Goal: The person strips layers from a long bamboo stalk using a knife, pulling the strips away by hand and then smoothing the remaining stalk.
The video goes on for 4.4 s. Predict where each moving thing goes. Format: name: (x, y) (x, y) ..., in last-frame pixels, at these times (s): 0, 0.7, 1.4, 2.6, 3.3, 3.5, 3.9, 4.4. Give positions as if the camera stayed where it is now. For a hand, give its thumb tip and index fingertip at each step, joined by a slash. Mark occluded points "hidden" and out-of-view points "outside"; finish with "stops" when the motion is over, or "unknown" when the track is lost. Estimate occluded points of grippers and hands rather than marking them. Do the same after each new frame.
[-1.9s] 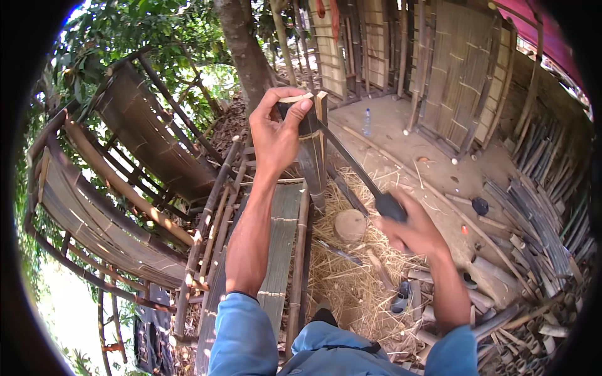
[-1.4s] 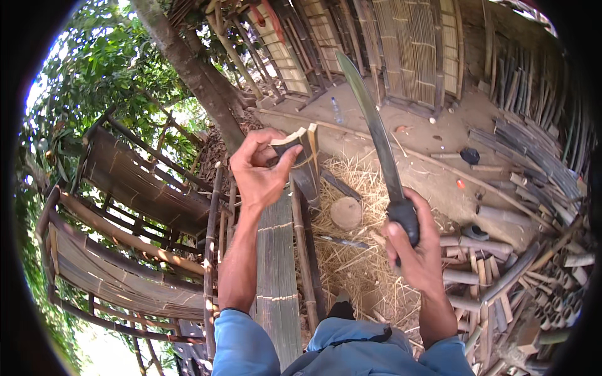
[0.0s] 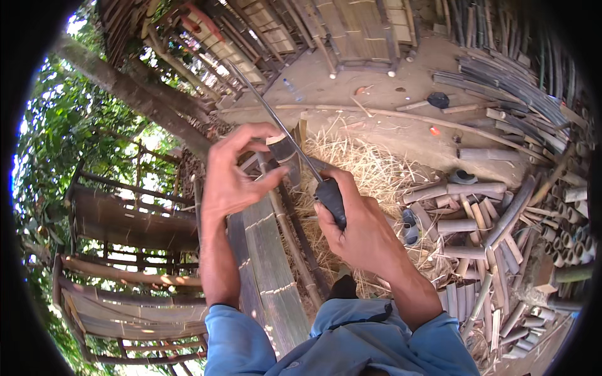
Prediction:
machete with black handle: (296, 149) (314, 189) (304, 148) (278, 163) (305, 192) (313, 192) (366, 249) (352, 145)
long dark bamboo stalk: (290, 162) (292, 168) (269, 147) (198, 110) (257, 147) (274, 145) (233, 128) (292, 155)
left hand: (277, 154)/(272, 134) (296, 136)/(306, 138) (296, 93)/(290, 94) (209, 84)/(204, 87) (261, 106)/(249, 99) (273, 108)/(262, 99) (212, 86)/(197, 76) (292, 137)/(276, 123)
right hand: (320, 211)/(328, 177) (321, 209)/(328, 194) (318, 175)/(321, 159) (297, 172)/(295, 165) (317, 225)/(325, 223) (326, 224)/(332, 222) (354, 260)/(360, 244) (353, 225)/(370, 186)

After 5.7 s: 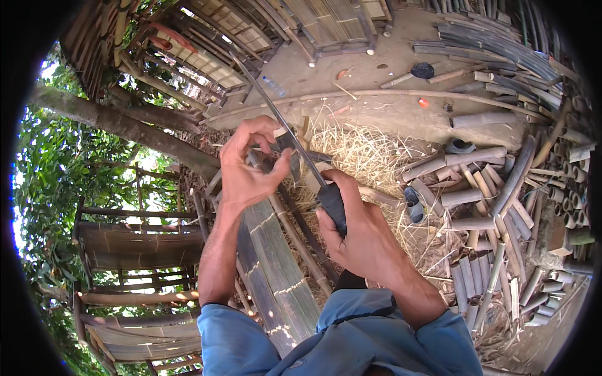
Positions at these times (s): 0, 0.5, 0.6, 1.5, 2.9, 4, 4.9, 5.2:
machete with black handle: (299, 149) (311, 186) (324, 207) (274, 146) (234, 164) (241, 169) (230, 171) (227, 178)
long dark bamboo stalk: (293, 155) (297, 156) (318, 177) (247, 130) (214, 163) (203, 152) (186, 169) (188, 169)
left hand: (285, 148)/(274, 130) (301, 110)/(297, 114) (305, 142)/(304, 147) (252, 88)/(247, 88) (154, 108)/(158, 108) (155, 114)/(159, 115) (147, 139)/(150, 138) (148, 143)/(151, 143)
right hand: (324, 217)/(332, 176) (329, 205)/(336, 188) (327, 210)/(333, 195) (289, 174)/(288, 153) (254, 182)/(256, 170) (250, 193)/(266, 177) (253, 203)/(253, 187) (251, 207)/(250, 191)

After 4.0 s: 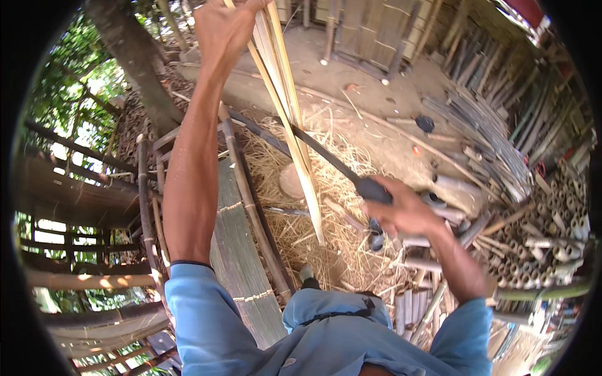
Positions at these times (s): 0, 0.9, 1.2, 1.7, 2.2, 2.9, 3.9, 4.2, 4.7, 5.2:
machete with black handle: (334, 162) (303, 153) (295, 161) (272, 148) (285, 192) (290, 197) (315, 213) (305, 207) (299, 185) (310, 220)
long dark bamboo stalk: (287, 103) (230, 111) (224, 113) (248, 145) (240, 162) (258, 151) (272, 161) (265, 164) (270, 157) (261, 153)
left hand: outside (197, 16)/(199, 19) (183, 27)/(184, 32) (207, 12)/(202, 25) (227, 98)/(218, 101) (253, 149)/(251, 143) (261, 149)/(258, 135) (257, 131)/(255, 130) (269, 106)/(264, 112) (260, 108)/(253, 117)
right hand: (361, 207)/(362, 188) (339, 216)/(340, 192) (335, 221)/(335, 197) (296, 182)/(300, 160) (292, 210)/(294, 203) (304, 218)/(308, 201) (314, 227)/(319, 228) (307, 219)/(311, 215) (313, 200)/(317, 192) (311, 226)/(314, 218)

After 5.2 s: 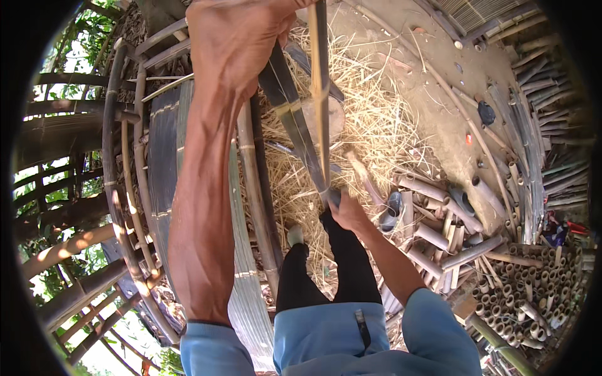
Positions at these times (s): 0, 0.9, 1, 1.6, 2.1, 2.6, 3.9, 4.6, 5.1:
machete with black handle: (331, 196) (325, 206) (329, 204) (334, 188) (324, 154) (334, 205) (334, 209) (389, 142) (403, 60)
long dark bamboo stalk: (296, 103) (266, 54) (289, 52) (309, 92) (310, 114) (299, 89) (280, 129) (297, 74) (416, 73)
thin bamboo strip: hidden hidden hidden hidden hidden hidden hidden (228, 103) (231, 74)
left hand: outside (259, 29)/(241, 31) (300, 42)/(282, 28) (322, 64)/(315, 67) (339, 61)/(321, 68) (296, 74)/(280, 77) (242, 79)/(244, 72) (315, 96)/(303, 106) (233, 87)/(269, 108)
right hand: (332, 206)/(338, 194) (329, 222)/(330, 215) (329, 216)/(331, 211) (334, 200)/(342, 192) (327, 183)/(335, 170) (335, 216)/(336, 205) (340, 214)/(338, 205) (380, 211)/(388, 204) (374, 143)/(380, 123)

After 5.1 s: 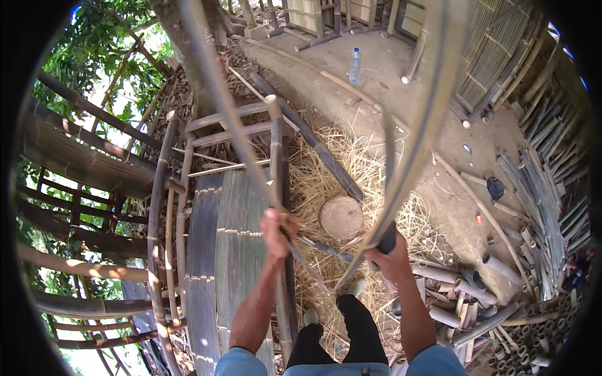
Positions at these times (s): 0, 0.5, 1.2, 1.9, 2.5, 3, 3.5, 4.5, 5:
machete with black handle: (389, 183) (389, 176) (376, 237) (358, 252) (129, 148) (60, 89) (49, 138) hidden hidden
long dark bamboo stalk: (400, 193) (363, 168) (232, 276) (189, 213) (164, 249) (110, 221) (95, 237) (176, 313) (297, 242)
thin bamboo strip: (263, 183) (296, 162) (330, 285) stops
left hand: (265, 211)/(290, 224) (311, 117)/(277, 69) (149, 88)/(171, 76) (116, 60)/(140, 57) unknown
right hand: (364, 253)/(370, 236) (346, 238)/(356, 227) (343, 296)/(354, 286) (330, 349)/(353, 327) unknown

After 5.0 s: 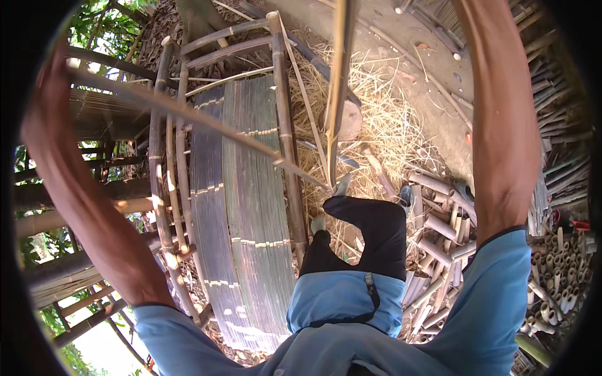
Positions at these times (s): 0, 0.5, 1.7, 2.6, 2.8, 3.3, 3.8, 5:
machete with black handle: hidden hidden (358, 158) (354, 183) (354, 183) (346, 199) (339, 190) (395, 165)
long dark bamboo stalk: (337, 94) (340, 98) (377, 128) (369, 153) (365, 155) (362, 156) (362, 162) (380, 123)

